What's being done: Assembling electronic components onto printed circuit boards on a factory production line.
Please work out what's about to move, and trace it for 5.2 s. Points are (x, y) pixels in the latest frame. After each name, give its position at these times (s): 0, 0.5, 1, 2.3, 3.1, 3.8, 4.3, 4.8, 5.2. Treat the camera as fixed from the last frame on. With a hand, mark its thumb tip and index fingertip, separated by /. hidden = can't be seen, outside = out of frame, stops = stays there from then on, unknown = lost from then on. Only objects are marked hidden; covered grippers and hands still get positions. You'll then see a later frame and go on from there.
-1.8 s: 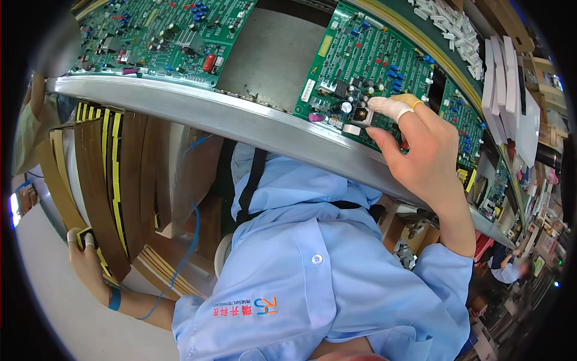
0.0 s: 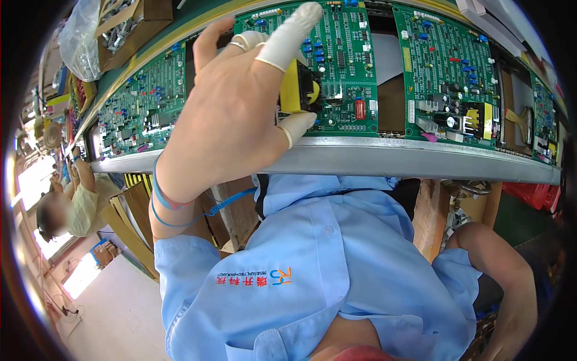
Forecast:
yellow and black transformer: (299, 88) (320, 97) hidden (404, 108) (404, 108) (404, 108) (404, 108) (404, 108) hidden
green circuit board: (320, 68) (320, 68) (320, 68) (295, 74) (376, 55) (413, 54) (443, 58) (436, 61) (436, 61)
left hand: (291, 111)/(331, 19) (297, 113)/(344, 37) (305, 104)/(365, 41) (157, 171)/(134, 157) (128, 193)/(114, 187) (125, 106)/(112, 103) (115, 73)/(90, 63) unknown

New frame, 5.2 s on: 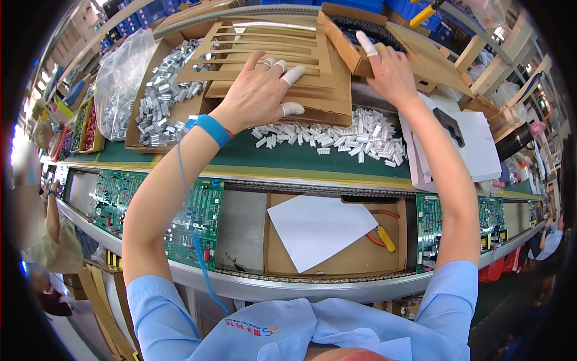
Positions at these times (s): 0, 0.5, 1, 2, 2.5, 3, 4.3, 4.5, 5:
slotted cardboard sheet: (260, 52) (273, 60) (237, 67) (71, 153) hidden outside hidden hidden hidden
green circuit board: (194, 224) (194, 224) (194, 224) (194, 224) (194, 224) (194, 224) (207, 229) (208, 227) (273, 234)
green circuit board: (122, 203) (122, 203) (122, 203) (122, 203) (122, 203) (122, 203) (159, 221) (159, 213) (200, 221)
cardboard box of black capacitors: (365, 43) (372, 61) (361, 52) (346, 47) (365, 42) (367, 49) (360, 62) stops
left hand: (290, 95)/(298, 66) (283, 85)/(316, 66) (252, 30)/(276, 6) (86, 197)/(73, 153) unknown
right hand: (370, 72)/(360, 35) (372, 47)/(377, 11) (364, 61)/(358, 27) (367, 71)/(364, 49) (369, 52)/(360, 35) (382, 47)/(369, 22) (353, 143)/(342, 125) (340, 157)/(339, 150) (338, 160)/(341, 156)

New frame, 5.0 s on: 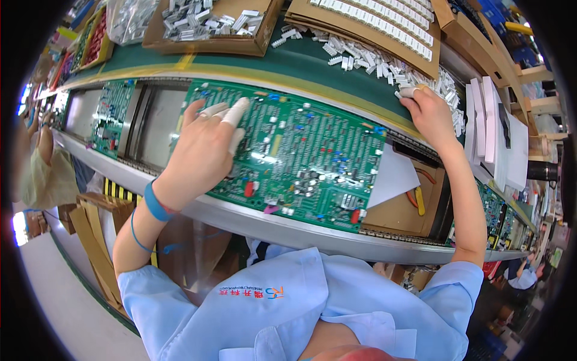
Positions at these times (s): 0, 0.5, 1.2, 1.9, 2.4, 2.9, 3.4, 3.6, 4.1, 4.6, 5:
green circuit board: (329, 167) (362, 182) stops
green circuit board: (236, 140) (248, 148) stops
white plastic connector: (399, 94) (349, 113) (335, 112) (363, 124) stops
white plastic connector: hidden hidden (313, 95) (316, 199) (317, 199) (315, 204) stops
white plastic connector: hidden hidden hidden hidden hidden hidden hidden (176, 115) (179, 175) (184, 168) (186, 168)
white plastic connector: hidden hidden hidden hidden hidden (366, 65) (379, 74) (381, 68) (346, 67) (330, 72) (235, 80)
left hand: (230, 132)/(243, 99) (332, 54)/(320, 50) (303, 97)/(303, 87) (308, 198)/(296, 199) (308, 195)/(292, 197) (284, 35)/(281, 35) (257, 32)/(252, 31) (181, 101)/(175, 92) (182, 160)/(175, 158) (178, 159)/(177, 152) (162, 133)/(164, 129)
right hand: (403, 101)/(406, 99) (356, 114)/(362, 111) (348, 115)/(352, 116) (362, 81)/(357, 76) (374, 77)/(372, 77) (370, 74)/(368, 66) (377, 79)/(379, 70) (383, 73)/(384, 64) (354, 65)/(351, 56) (337, 70)/(333, 60) (247, 72)/(242, 64)

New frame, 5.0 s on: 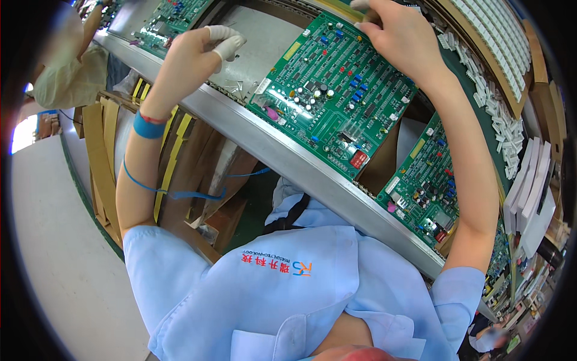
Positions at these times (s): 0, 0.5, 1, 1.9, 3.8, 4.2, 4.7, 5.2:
white plastic connector: (359, 23) (346, 28) (347, 32) (350, 38) stops
small black component: hidden hidden hidden hidden (444, 193) (469, 182) (471, 186) (463, 178)
small aluminium heat sink: hidden hidden hidden hidden (414, 168) (393, 176) (394, 177) (397, 190)
left hand: (237, 42)/(239, 40) (234, 52)/(240, 45) (207, 55)/(212, 47) outside (405, 168)/(418, 161) (388, 178)/(398, 175) (395, 175)/(409, 172) outside
right hand: (371, 22)/(366, 11) (355, 23)/(351, 11) (471, 86)/(472, 69) (537, 195)/(543, 188) (423, 197)/(434, 183) (466, 187)/(471, 167) (465, 190)/(472, 172) (454, 185)/(466, 165)

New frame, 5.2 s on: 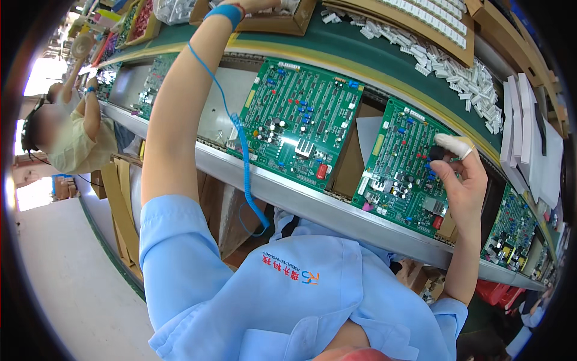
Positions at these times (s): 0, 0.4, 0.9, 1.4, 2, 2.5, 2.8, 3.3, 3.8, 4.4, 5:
small black component: (438, 153) (338, 113) (256, 125) (260, 129) (261, 134) (261, 134) (261, 134) (261, 134) (261, 134) (261, 134) hidden
small aluminium heat sink: hidden hidden hidden hidden (248, 123) (239, 128) (250, 135) stops
white rectangular components: hidden hidden hidden hidden hidden hidden hidden hidden outside outside (390, 12)
left hand: (291, 4)/(272, 5) outside outside (215, 60)/(216, 54) (240, 129)/(244, 123) (243, 134)/(246, 126) (246, 62)/(255, 50) outside outside outside (396, 19)/(388, 17)
right hand: (433, 164)/(438, 140) (344, 125)/(334, 105) (262, 127)/(249, 112) (266, 131)/(267, 125) (371, 104)/(362, 81) (417, 98)/(413, 75) (448, 87)/(447, 67) (508, 28)/(514, 33) (496, 26)/(490, 20) unknown

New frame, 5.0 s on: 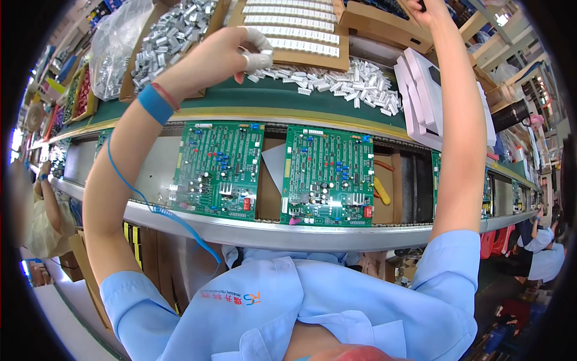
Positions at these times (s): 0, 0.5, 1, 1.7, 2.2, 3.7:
white rectangular components: (265, 56) (271, 110) (281, 134) (274, 187) (276, 186) (312, 194)
black cylindrical capacitor: (420, 5) outside (384, 34) (318, 210) stops
left hand: (269, 61)/(265, 60) (276, 113)/(279, 107) (286, 137)/(288, 130) (282, 187)/(280, 174) (280, 192)/(281, 178) (309, 203)/(303, 194)

